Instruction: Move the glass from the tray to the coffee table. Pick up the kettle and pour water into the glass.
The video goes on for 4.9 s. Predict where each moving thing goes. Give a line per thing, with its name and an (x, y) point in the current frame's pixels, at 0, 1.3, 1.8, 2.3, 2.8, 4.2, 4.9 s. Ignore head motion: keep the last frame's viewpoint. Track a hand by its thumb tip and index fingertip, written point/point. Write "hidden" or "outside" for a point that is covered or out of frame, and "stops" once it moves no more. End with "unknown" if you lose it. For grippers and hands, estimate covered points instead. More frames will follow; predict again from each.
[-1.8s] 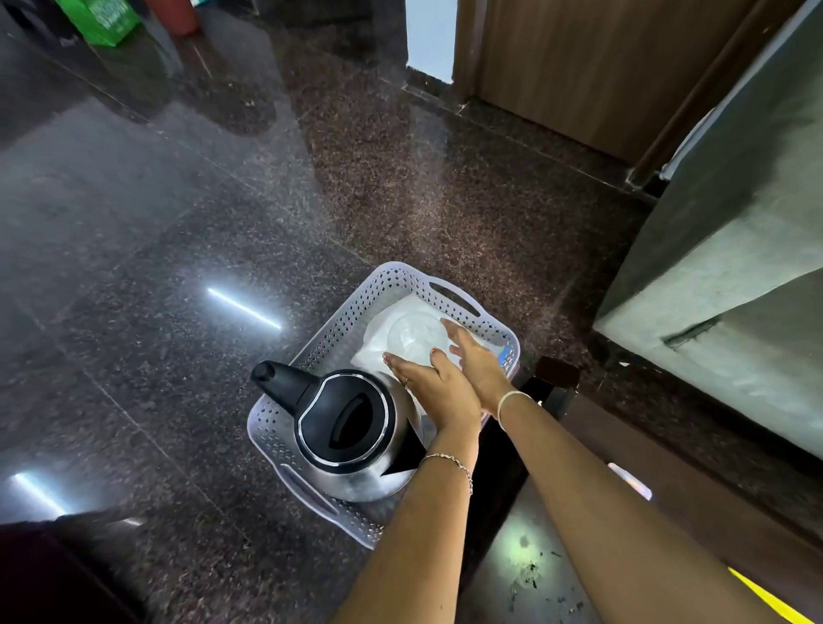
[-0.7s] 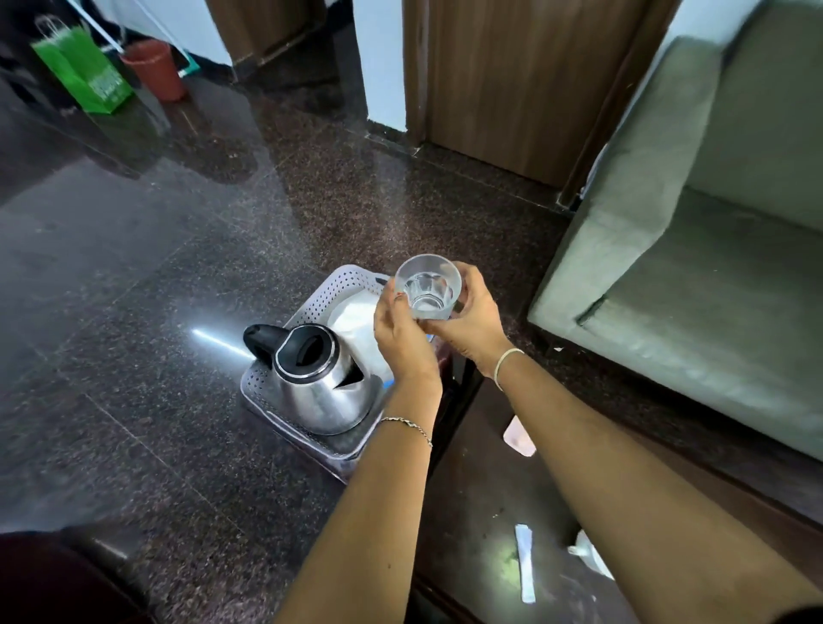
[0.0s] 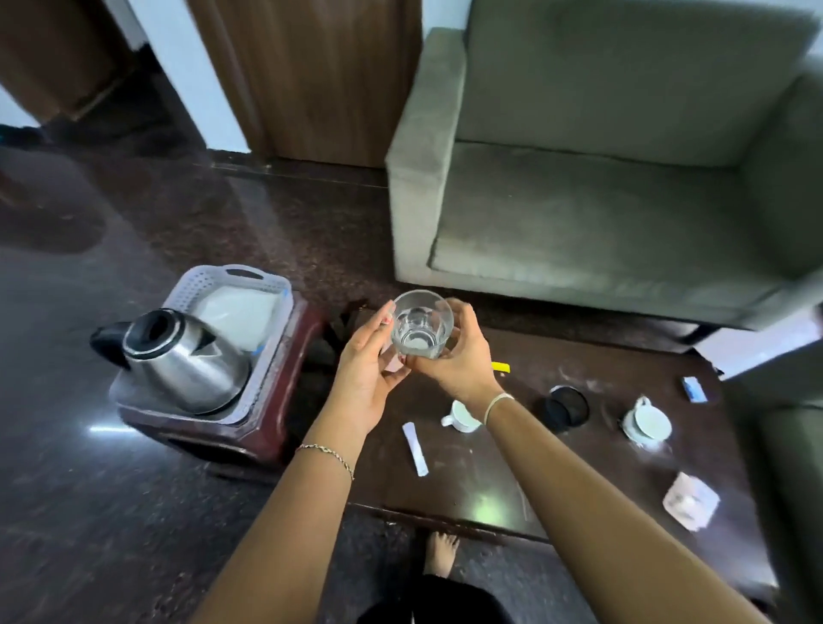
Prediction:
clear drinking glass: (420, 323) (566, 467) (560, 472) (567, 465) (573, 469) stops
steel kettle with black lid and handle: (180, 360) (180, 360) (180, 360) (180, 360) (180, 360) (191, 360) (199, 362)
left hand: (394, 316)/(399, 303) (565, 463)/(567, 446) (561, 464)/(561, 449) (538, 444)/(536, 433) (345, 400)/(350, 385) (117, 309)/(132, 334) (97, 303)/(135, 332)
right hand: (400, 357)/(433, 309) (564, 487)/(585, 456) (561, 489)/(584, 458) (557, 478)/(592, 436) (396, 412)/(413, 365) (117, 364)/(163, 301) (122, 367)/(189, 308)

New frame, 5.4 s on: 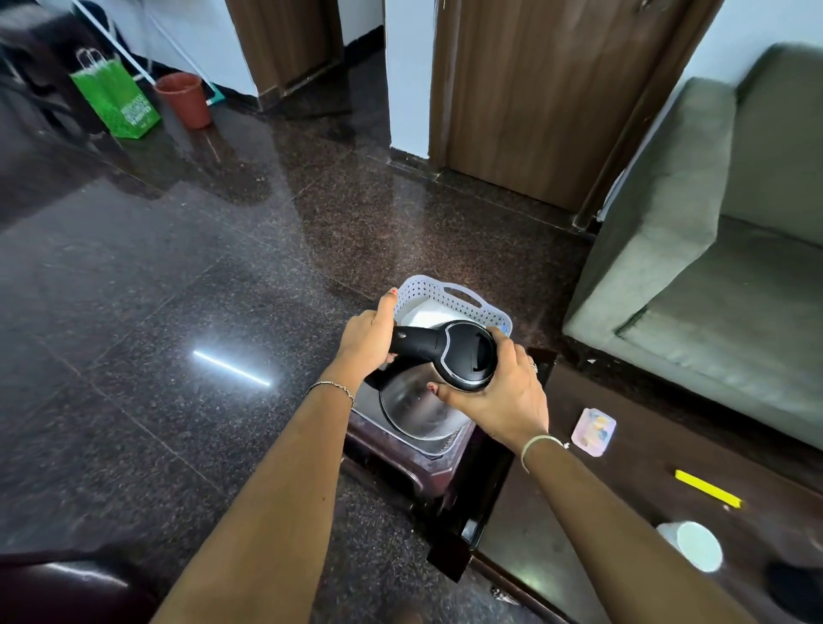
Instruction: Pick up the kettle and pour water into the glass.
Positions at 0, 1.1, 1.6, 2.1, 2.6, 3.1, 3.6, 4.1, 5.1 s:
steel kettle with black lid and handle: (441, 380) outside outside outside outside outside outside outside outside
left hand: (391, 291)/(397, 327) outside outside outside outside outside outside outside outside
right hand: (431, 385)/(489, 328) outside outside outside outside outside outside outside outside

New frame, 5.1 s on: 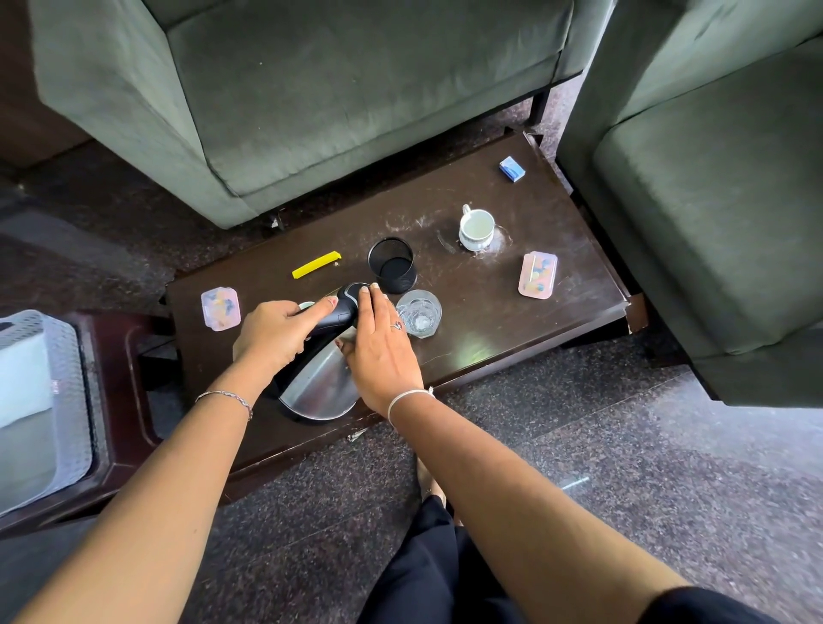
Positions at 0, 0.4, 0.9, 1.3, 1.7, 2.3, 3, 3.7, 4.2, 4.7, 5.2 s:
steel kettle with black lid and handle: (324, 360) (321, 360) (325, 360) (326, 360) (328, 360) (345, 365) (328, 383) (55, 503) outside outside outside
left hand: (334, 295)/(312, 332) (334, 294)/(313, 333) (340, 292)/(319, 331) (341, 293)/(322, 329) (342, 294)/(322, 329) (329, 322)/(313, 358) (271, 360)/(280, 386) outside outside outside outside
right hand: (343, 334)/(370, 287) (343, 334)/(369, 286) (348, 333)/(374, 289) (351, 335)/(376, 290) (353, 336)/(377, 291) (352, 345)/(371, 299) (312, 379)/(315, 318) outside outside outside outside

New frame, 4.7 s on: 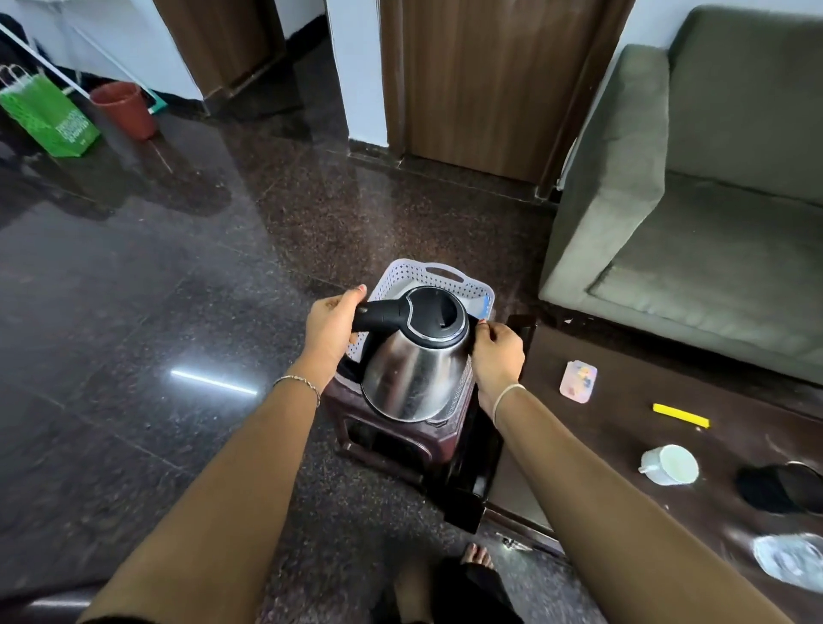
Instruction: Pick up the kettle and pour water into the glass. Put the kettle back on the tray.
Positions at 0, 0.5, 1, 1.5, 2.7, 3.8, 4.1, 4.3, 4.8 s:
clear plastic bag with blue strip: (444, 286) (444, 286) (444, 286) (444, 286) (435, 311) (432, 302) stops
stack of white tissues: (437, 284) (437, 284) (437, 284) (437, 284) (431, 310) (425, 302) stops
left hand: (365, 288)/(364, 319) (371, 305)/(373, 311) (368, 303)/(369, 315) (406, 279)/(403, 293) (420, 305)/(409, 304) (408, 298)/(388, 304) (411, 297)/(394, 302) (405, 300)/(392, 313) (389, 305)/(371, 324)
right hand: (483, 323)/(470, 329) (475, 333)/(469, 331) (465, 338)/(457, 335) (478, 327)/(471, 321) (477, 302)/(476, 299) (470, 283)/(471, 285) (445, 300)/(458, 309) (459, 317)/(466, 320) (457, 316)/(461, 323)

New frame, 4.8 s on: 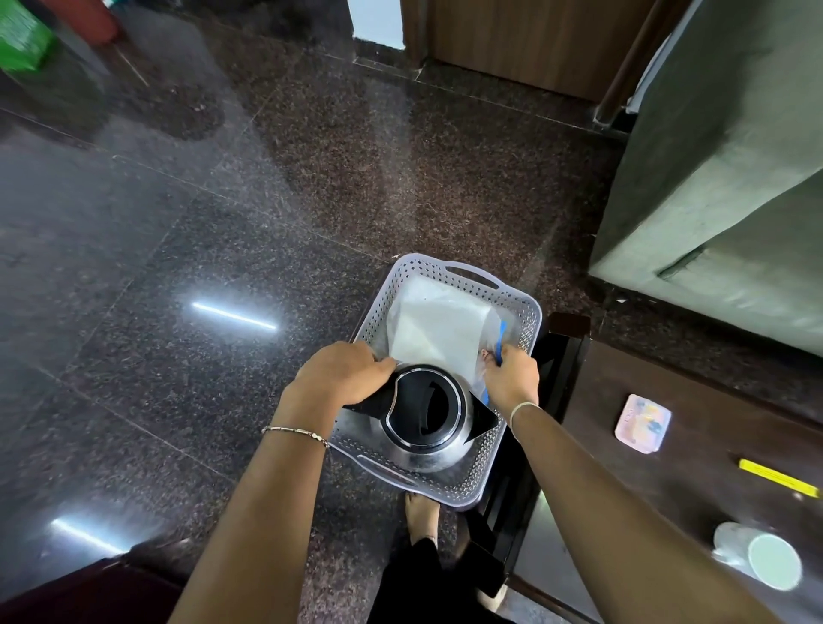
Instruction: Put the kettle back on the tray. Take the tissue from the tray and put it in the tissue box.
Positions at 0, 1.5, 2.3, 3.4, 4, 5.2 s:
clear plastic bag with blue strip: (446, 329) (612, 456) outside outside outside outside
stack of white tissues: (438, 327) (600, 467) outside outside outside outside
left hand: (389, 358)/(364, 384) (639, 419)/(638, 409) outside unknown
right hand: (489, 353)/(493, 368) (647, 363)/(626, 394) outside outside outside outside

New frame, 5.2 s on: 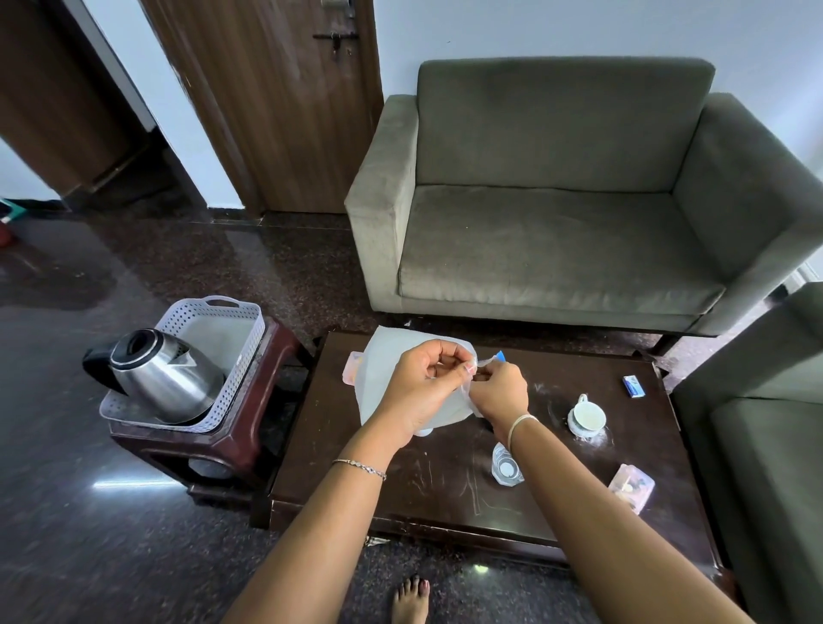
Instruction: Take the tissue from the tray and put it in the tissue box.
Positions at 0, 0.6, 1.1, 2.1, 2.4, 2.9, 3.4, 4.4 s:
clear plastic bag with blue strip: (405, 371) (443, 339) (427, 343) (415, 337) (403, 335) (379, 330) (323, 316) (182, 286)
stack of white tissues: (396, 371) (432, 337) (415, 344) (402, 337) (392, 335) (391, 327) (429, 312) (286, 298)
left hand: (470, 368)/(472, 360) (457, 354)/(446, 347) (361, 317)/(391, 325) (331, 299)/(384, 299) (323, 294)/(374, 297) (307, 296)/(337, 302) (264, 304)/(284, 300) (135, 280)/(135, 276)
right hand: (462, 375)/(465, 381) (472, 344)/(469, 355) (462, 317)/(452, 312) (447, 328)/(444, 318) (414, 346)/(418, 328) (409, 331)/(410, 319) (444, 317)/(438, 304) (289, 309)/(297, 301)

